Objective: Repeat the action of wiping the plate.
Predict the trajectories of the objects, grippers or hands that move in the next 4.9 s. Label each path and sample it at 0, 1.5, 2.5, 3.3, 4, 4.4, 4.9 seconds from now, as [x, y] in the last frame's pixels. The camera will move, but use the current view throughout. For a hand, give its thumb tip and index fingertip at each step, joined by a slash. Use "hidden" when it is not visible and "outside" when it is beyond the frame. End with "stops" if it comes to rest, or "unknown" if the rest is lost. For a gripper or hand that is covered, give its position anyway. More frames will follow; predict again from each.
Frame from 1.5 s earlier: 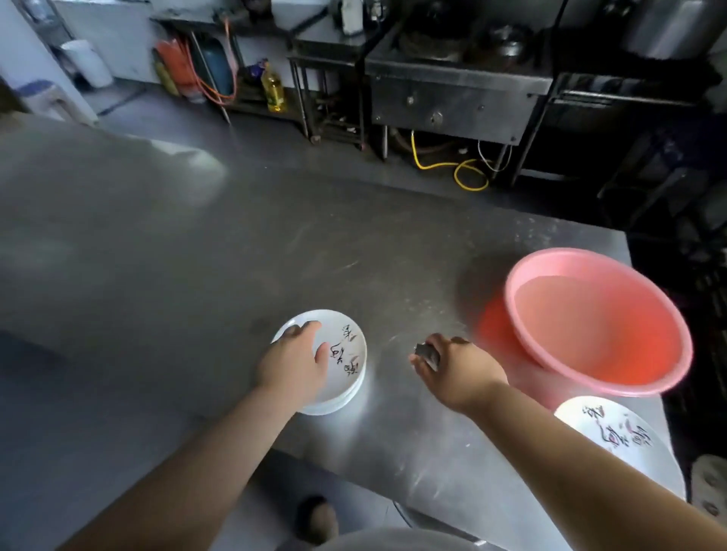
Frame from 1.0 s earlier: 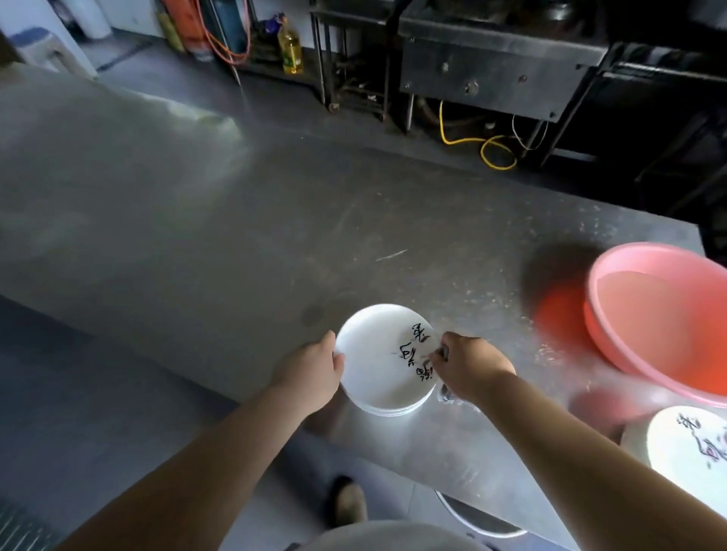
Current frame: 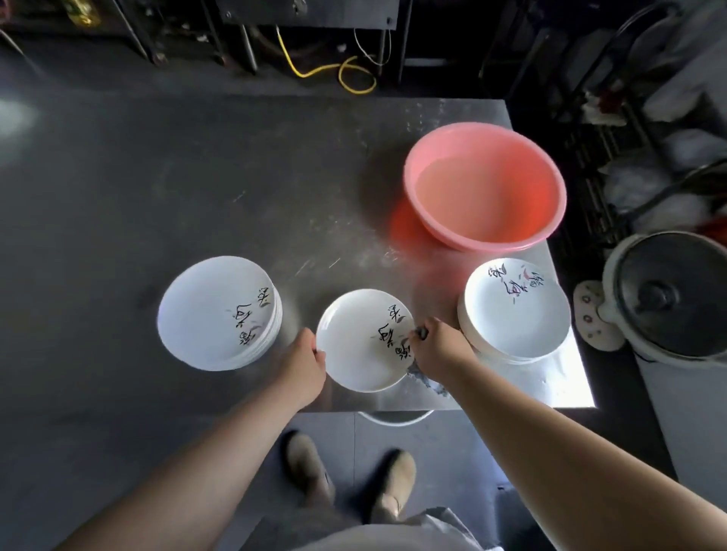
white plate with calligraphy: [366, 340] [368, 331] [366, 331] [363, 333] [359, 329] [360, 328] [364, 325]
gray wiping cloth: [424, 361] [355, 350] [385, 324] [383, 315] [389, 315] [391, 326] [392, 336]
left hand: [319, 349]/[310, 355] [346, 363]/[322, 320] [345, 363]/[322, 320] [341, 365]/[320, 320] [346, 374]/[333, 359] [354, 372]/[341, 367] [342, 370]/[344, 359]
right hand: [414, 330]/[424, 342] [356, 409]/[348, 355] [373, 370]/[376, 321] [380, 353]/[380, 312] [380, 350]/[384, 308] [374, 365]/[382, 323] [375, 384]/[382, 337]

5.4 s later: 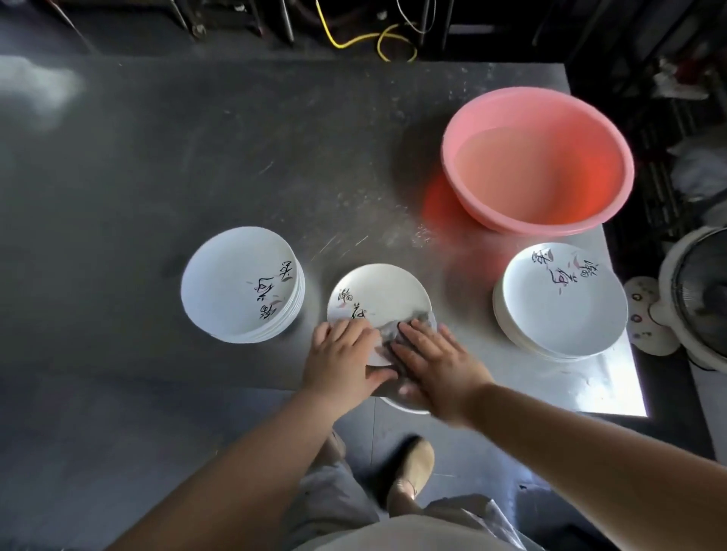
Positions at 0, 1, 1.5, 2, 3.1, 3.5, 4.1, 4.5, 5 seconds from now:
white plate with calligraphy: [379, 312] [388, 310] [394, 312] [413, 234] [624, 47] outside outside outside outside
gray wiping cloth: [401, 339] [436, 318] [447, 309] [465, 180] [651, 78] outside hidden hidden hidden
left hand: [388, 370]/[372, 338] [376, 340]/[359, 318] [337, 275]/[361, 326] [371, 219]/[384, 195] [527, 37]/outside outside outside outside outside
right hand: [401, 386]/[398, 344] [445, 316]/[430, 309] [462, 296]/[448, 301] [486, 184]/[461, 169] [587, 235]/[638, 45] [596, 157]/outside unknown

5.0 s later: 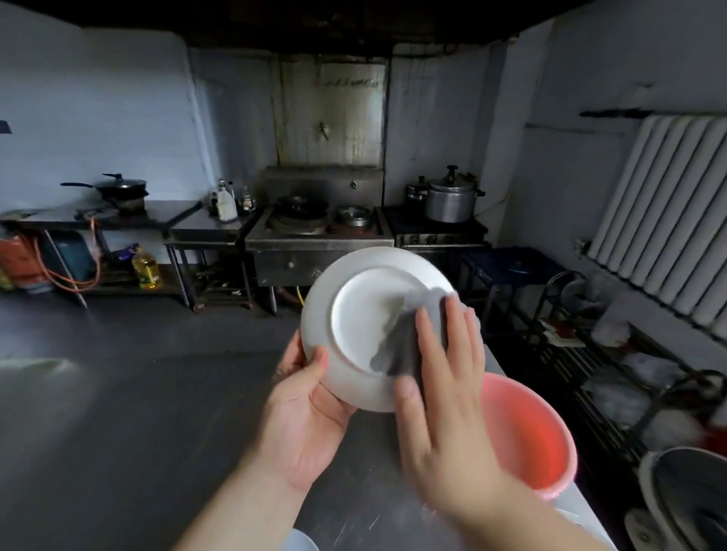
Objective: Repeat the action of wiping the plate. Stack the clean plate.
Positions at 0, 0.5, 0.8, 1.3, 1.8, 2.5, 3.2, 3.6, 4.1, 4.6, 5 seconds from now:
white plate with calligraphy: [379, 329] [347, 347] [369, 357] [378, 353] [424, 342] [567, 513] outside outside stops
gray wiping cloth: [411, 332] [396, 323] [397, 365] [417, 329] [469, 333] outside [646, 538] [623, 543] [626, 527] [461, 505] outside
left hand: [327, 345]/[333, 303] [295, 318]/[329, 303] [322, 349]/[358, 339] [331, 335]/[364, 324] [390, 354]/[423, 343] [515, 471]/[536, 475] outside/[543, 542] outside/[505, 525] outside/[509, 544] [363, 533]/[344, 517] outside
right hand: [404, 369]/[424, 309] [416, 330]/[406, 294] [368, 410]/[403, 342] [447, 328]/[428, 306] [449, 361]/[473, 318] [614, 482]/[636, 539] outside outside [618, 540]/[631, 535] [447, 514]/[451, 494] outside/[324, 543]

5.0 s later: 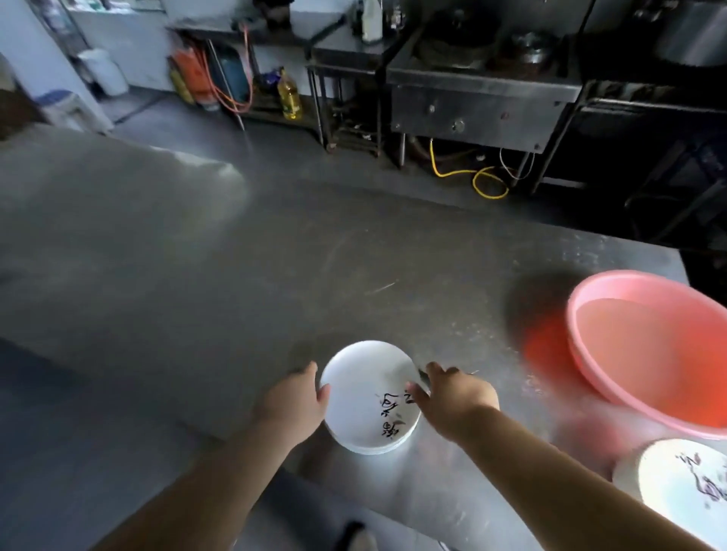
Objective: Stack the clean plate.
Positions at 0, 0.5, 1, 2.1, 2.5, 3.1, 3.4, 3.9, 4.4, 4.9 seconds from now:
white plate with calligraphy: [370, 394] [374, 391] [493, 439] [503, 460] [507, 460] [503, 459] [505, 459] [505, 457] [507, 458] [503, 452]
gray wiping cloth: [426, 377] [448, 377] [554, 471] [491, 422] [482, 460] [500, 437] [504, 446] [519, 448] [513, 507] [521, 477]
left hand: [326, 379]/[316, 372] [328, 377]/[316, 391] [447, 424]/[428, 420] [464, 484]/[455, 423] [469, 488]/[452, 418] [464, 485]/[451, 419] [463, 483]/[453, 419] [465, 481]/[452, 416] [461, 481]/[451, 418] [466, 484]/[447, 420]
right hand: [410, 378]/[424, 370] [423, 380]/[432, 385] [550, 444]/[550, 465] [473, 465]/[480, 427] [482, 530]/[468, 463] [485, 477]/[490, 422] [495, 493]/[491, 434] [500, 487]/[506, 433] outside/[502, 502] [513, 519]/[515, 472]

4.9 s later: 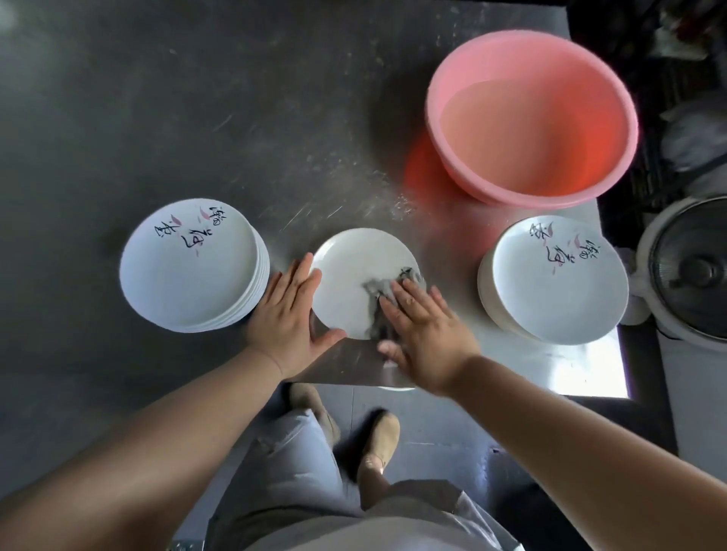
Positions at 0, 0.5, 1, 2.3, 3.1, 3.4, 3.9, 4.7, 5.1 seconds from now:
white plate with calligraphy: [365, 284] [362, 272] [361, 274] [361, 272] [363, 277] [364, 274] [378, 220] outside hidden
gray wiping cloth: [390, 303] [397, 281] [392, 281] [397, 280] [433, 281] [413, 282] [448, 164] hidden hidden
left hand: [339, 326]/[313, 271] [333, 322]/[327, 306] [347, 326]/[347, 316] [345, 324]/[340, 283] [348, 305]/[330, 275] [280, 232]/[327, 293] [342, 186]/[330, 154] outside unknown
right hand: [380, 344]/[387, 300] [387, 309]/[392, 269] [378, 319]/[387, 276] [373, 315]/[392, 268] [440, 289]/[428, 291] [427, 255]/[419, 269] [471, 164]/[438, 146] [462, 364]/outside unknown

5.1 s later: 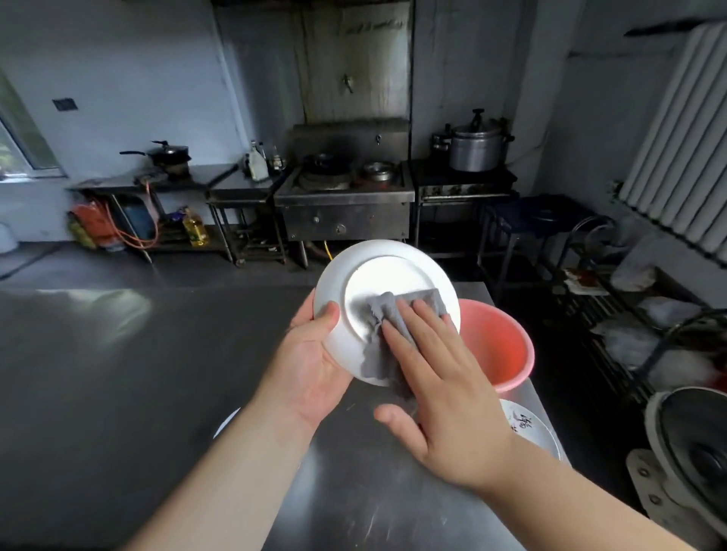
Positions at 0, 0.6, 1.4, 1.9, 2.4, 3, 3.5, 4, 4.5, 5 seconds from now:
white plate with calligraphy: [386, 312] [350, 325] [281, 276] [276, 259] [273, 278] [293, 258] [292, 278] [344, 291] [462, 393] [524, 399]
gray wiping cloth: [398, 329] [331, 271] [298, 275] [308, 247] [292, 247] [286, 273] [287, 283] [357, 285] [542, 429] [589, 432]
left hand: [341, 305]/[355, 279] [316, 295]/[335, 270] [240, 272]/[258, 253] [243, 268]/[259, 247] [232, 258]/[264, 253] [269, 272]/[306, 270] [269, 268]/[314, 280] [319, 286]/[354, 293] [436, 353]/[450, 356] [482, 369]/[501, 384]
right hand: [376, 394]/[390, 319] [334, 283]/[330, 238] [291, 286]/[315, 243] [305, 261]/[326, 225] [299, 239]/[298, 227] [248, 300]/[301, 261] [242, 316]/[296, 277] [343, 295]/[374, 270] [511, 371]/[518, 410] [576, 384]/[564, 406]

